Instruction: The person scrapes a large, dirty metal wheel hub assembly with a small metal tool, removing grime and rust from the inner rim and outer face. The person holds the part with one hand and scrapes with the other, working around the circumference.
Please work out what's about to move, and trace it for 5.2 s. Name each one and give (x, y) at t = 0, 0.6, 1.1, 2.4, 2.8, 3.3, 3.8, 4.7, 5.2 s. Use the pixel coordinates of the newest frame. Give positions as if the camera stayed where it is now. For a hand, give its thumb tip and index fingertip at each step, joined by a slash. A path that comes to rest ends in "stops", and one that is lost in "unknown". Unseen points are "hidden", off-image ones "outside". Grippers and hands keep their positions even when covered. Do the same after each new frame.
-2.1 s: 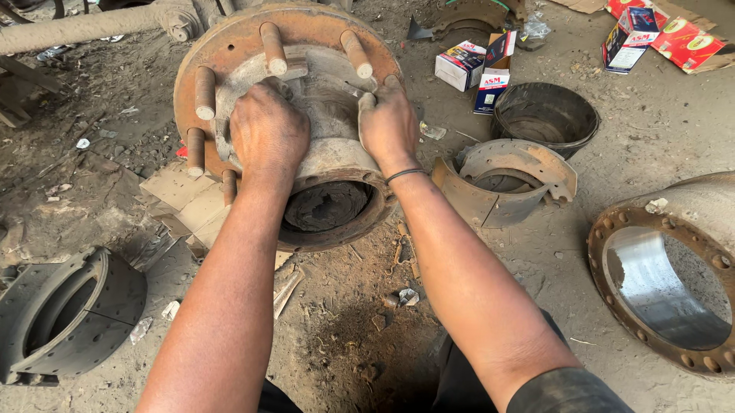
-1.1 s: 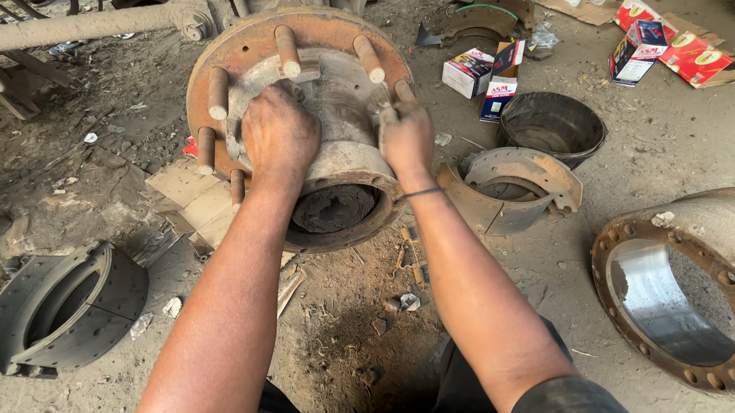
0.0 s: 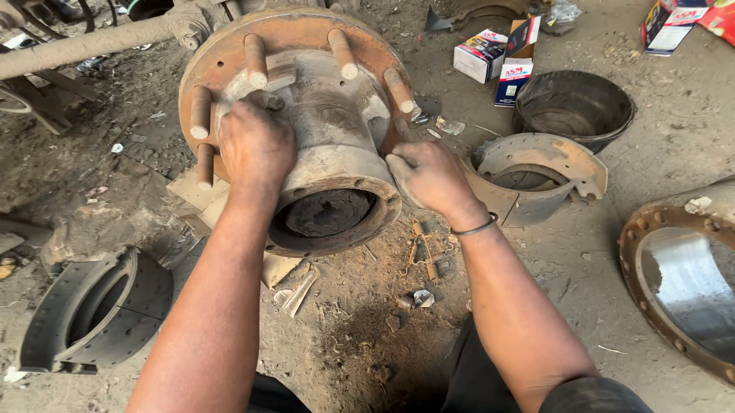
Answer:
thin flat metal scraper blade: hidden (380, 147) (375, 153) (403, 142) (393, 154) (393, 155) (387, 146) (392, 133) (398, 144)
small gray piece of sandpaper: (264, 101) (234, 120) (230, 127) (288, 49) (282, 46) (277, 42) (279, 43) (290, 42) (275, 44)
left hand: (269, 116)/(267, 109) (248, 133)/(247, 114) (248, 139)/(246, 119) (295, 66)/(299, 47) (289, 65)/(293, 45) (285, 62)/(288, 43) (290, 61)/(292, 42) (302, 61)/(297, 39) (290, 59)/(286, 41)
right hand: (392, 152)/(395, 158) (393, 149)/(393, 152) (375, 153)/(371, 152) (396, 138)/(397, 146) (388, 150)/(386, 157) (386, 149)/(385, 153) (378, 140)/(377, 149) (374, 131)/(377, 134) (397, 141)/(397, 139)

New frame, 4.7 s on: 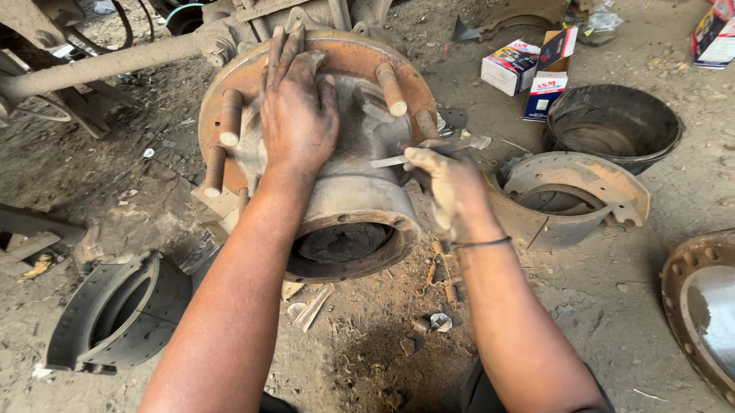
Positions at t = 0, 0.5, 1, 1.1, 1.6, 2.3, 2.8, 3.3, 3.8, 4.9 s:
thin flat metal scraper blade: (413, 155) (420, 165) (416, 170) (400, 167) (407, 166) (391, 161) (406, 152) (396, 158) (422, 150) (397, 158)
small gray piece of sandpaper: (312, 62) (297, 63) (268, 71) (264, 71) stops
left hand: (323, 80)/(320, 59) (312, 78)/(309, 60) (273, 87)/(279, 68) (272, 86)/(274, 67) stops
right hand: (395, 152)/(398, 155) (418, 163)/(418, 160) (410, 165)/(409, 158) (407, 162)/(404, 158) (402, 161)/(401, 168) (389, 155)/(392, 165) (383, 151)/(383, 158) (397, 149)/(398, 157) (403, 143)/(399, 145) (401, 162)/(399, 163)

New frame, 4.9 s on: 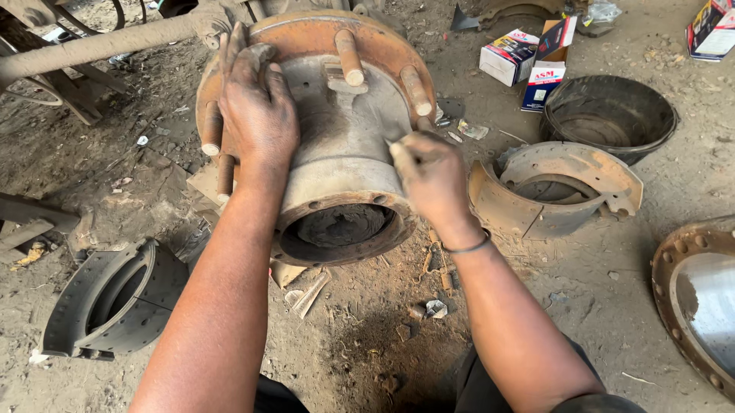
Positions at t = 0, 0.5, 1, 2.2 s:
thin flat metal scraper blade: (396, 145) (389, 153) (374, 130) (384, 84)
large rusty studded wheel hub: (322, 135) (323, 135) (323, 135) (340, 130)
small gray piece of sandpaper: (260, 55) (253, 58) (255, 58) (294, 46)
left hand: (268, 68)/(271, 52) (262, 70)/(264, 52) (263, 70)/(268, 53) (300, 57)/(299, 42)
right hand: (400, 149)/(398, 150) (400, 156)/(402, 155) (376, 138)/(377, 133) (389, 93)/(392, 84)

